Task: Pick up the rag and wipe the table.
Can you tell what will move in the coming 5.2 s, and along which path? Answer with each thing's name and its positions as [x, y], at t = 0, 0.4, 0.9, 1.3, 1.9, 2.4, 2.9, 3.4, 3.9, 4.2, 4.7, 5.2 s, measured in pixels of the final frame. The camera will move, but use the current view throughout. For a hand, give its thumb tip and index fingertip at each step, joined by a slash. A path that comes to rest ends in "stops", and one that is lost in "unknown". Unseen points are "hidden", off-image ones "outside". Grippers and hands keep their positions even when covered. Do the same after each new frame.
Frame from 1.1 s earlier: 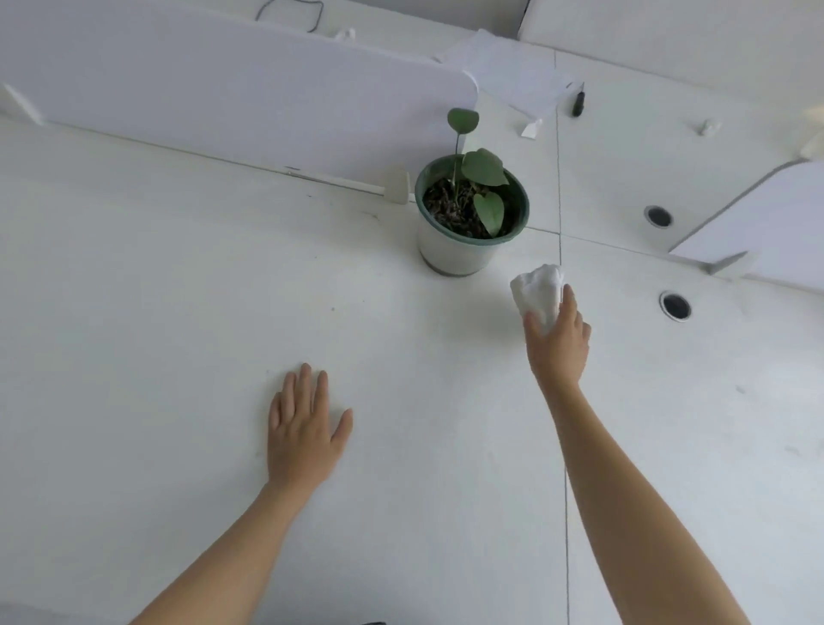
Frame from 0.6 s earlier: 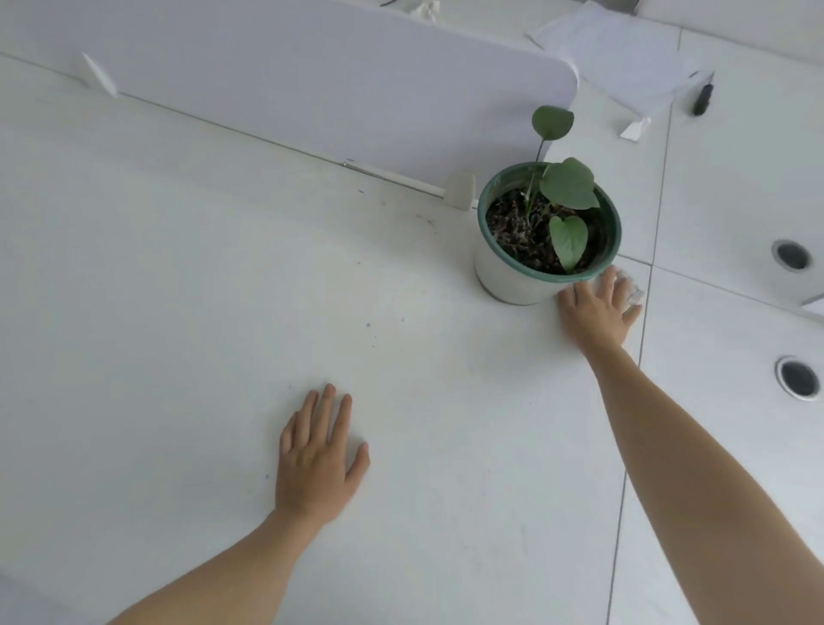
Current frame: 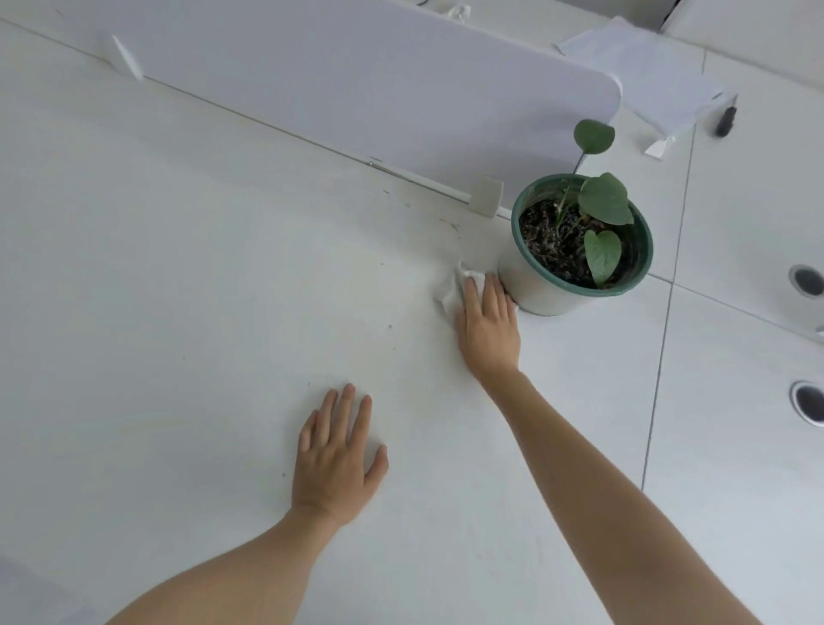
white crumpled rag: [466, 291] [435, 264] [527, 383] [645, 387] [455, 482] outside outside outside outside outside outside outside
left hand: [375, 446]/[359, 399] [376, 447]/[360, 400] [376, 445]/[359, 400] [376, 444]/[360, 401] [377, 461]/[361, 430] [383, 524]/[395, 496] outside outside outside outside outside outside
right hand: [462, 316]/[468, 294] [411, 283]/[415, 257] [522, 394]/[513, 378] [620, 392]/[627, 363] [426, 493]/[425, 470] outside outside outside outside outside outside outside

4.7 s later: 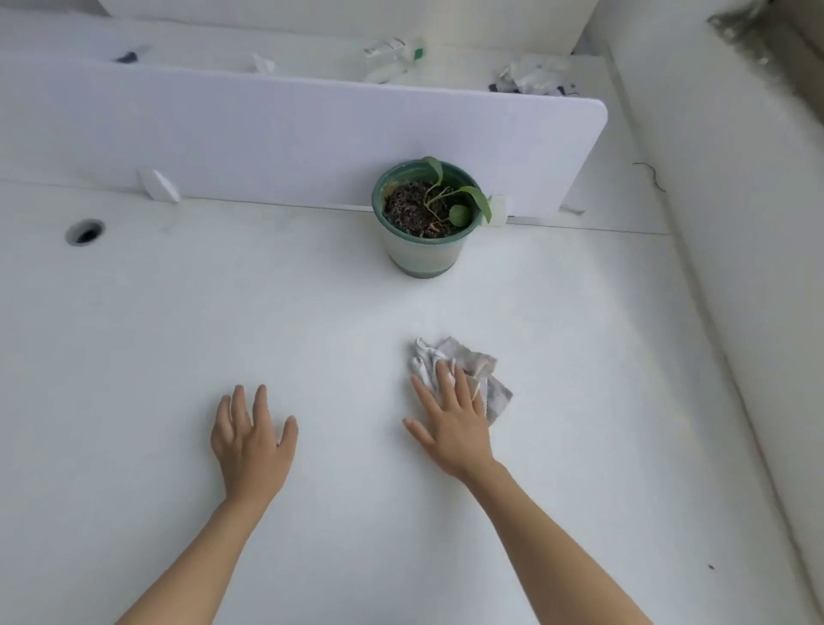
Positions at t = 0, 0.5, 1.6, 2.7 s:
white crumpled rag: [460, 374] [498, 276] [254, 304] [460, 373]
left hand: [294, 422]/[271, 408] [289, 418]/[266, 405] [286, 415]/[250, 392] [296, 411]/[264, 384]
right hand: [407, 405]/[418, 382] [467, 269]/[468, 250] [235, 327]/[218, 312] [454, 395]/[435, 373]

